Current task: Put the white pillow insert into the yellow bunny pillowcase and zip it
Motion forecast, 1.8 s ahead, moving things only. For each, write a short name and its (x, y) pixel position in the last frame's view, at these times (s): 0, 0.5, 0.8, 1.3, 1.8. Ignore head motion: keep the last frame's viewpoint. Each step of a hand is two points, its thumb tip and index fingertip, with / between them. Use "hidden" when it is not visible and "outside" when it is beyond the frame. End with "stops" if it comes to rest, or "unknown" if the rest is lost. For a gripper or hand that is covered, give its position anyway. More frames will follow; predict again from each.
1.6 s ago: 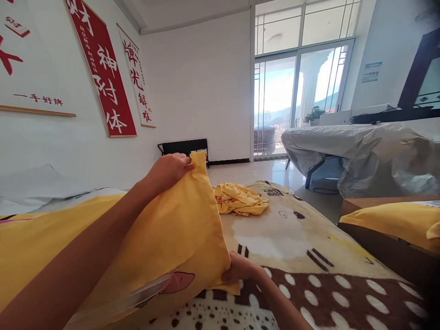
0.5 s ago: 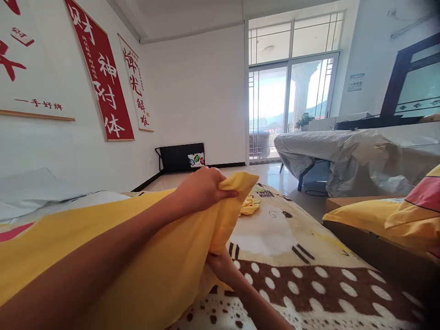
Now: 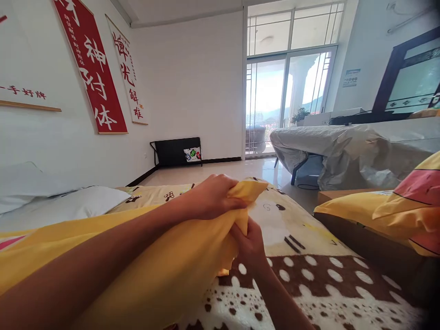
yellow bunny pillowcase: (141, 266) (146, 262) (145, 266) (154, 267) (148, 245)
left hand: (247, 206)/(229, 205) (242, 198)/(212, 200) (236, 214)/(216, 211) (246, 214)/(215, 218) (217, 189)/(196, 198)
right hand: (226, 223)/(221, 220) (229, 220)/(225, 218) (228, 222)/(225, 219) (232, 224)/(228, 217) (207, 236)/(206, 232)

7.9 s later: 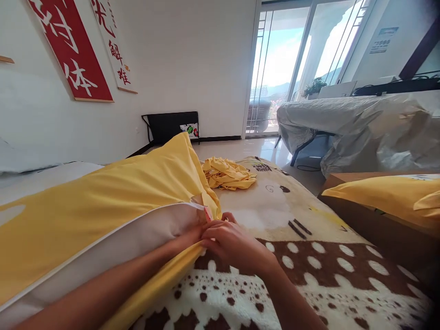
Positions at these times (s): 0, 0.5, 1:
yellow bunny pillowcase: (103, 206) (89, 209) (108, 214)
white pillow insert: (117, 252) (114, 255) (131, 254)
right hand: (203, 238)/(209, 252) (210, 226)/(210, 200) (226, 218)/(223, 218)

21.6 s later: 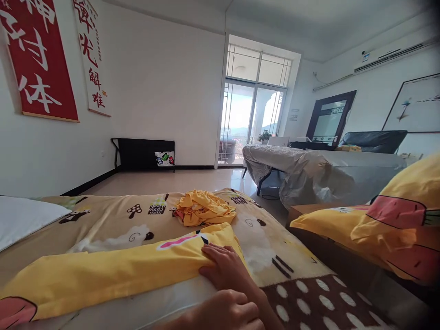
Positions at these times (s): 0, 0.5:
right hand: (202, 272)/(199, 255) (217, 281)/(206, 261)

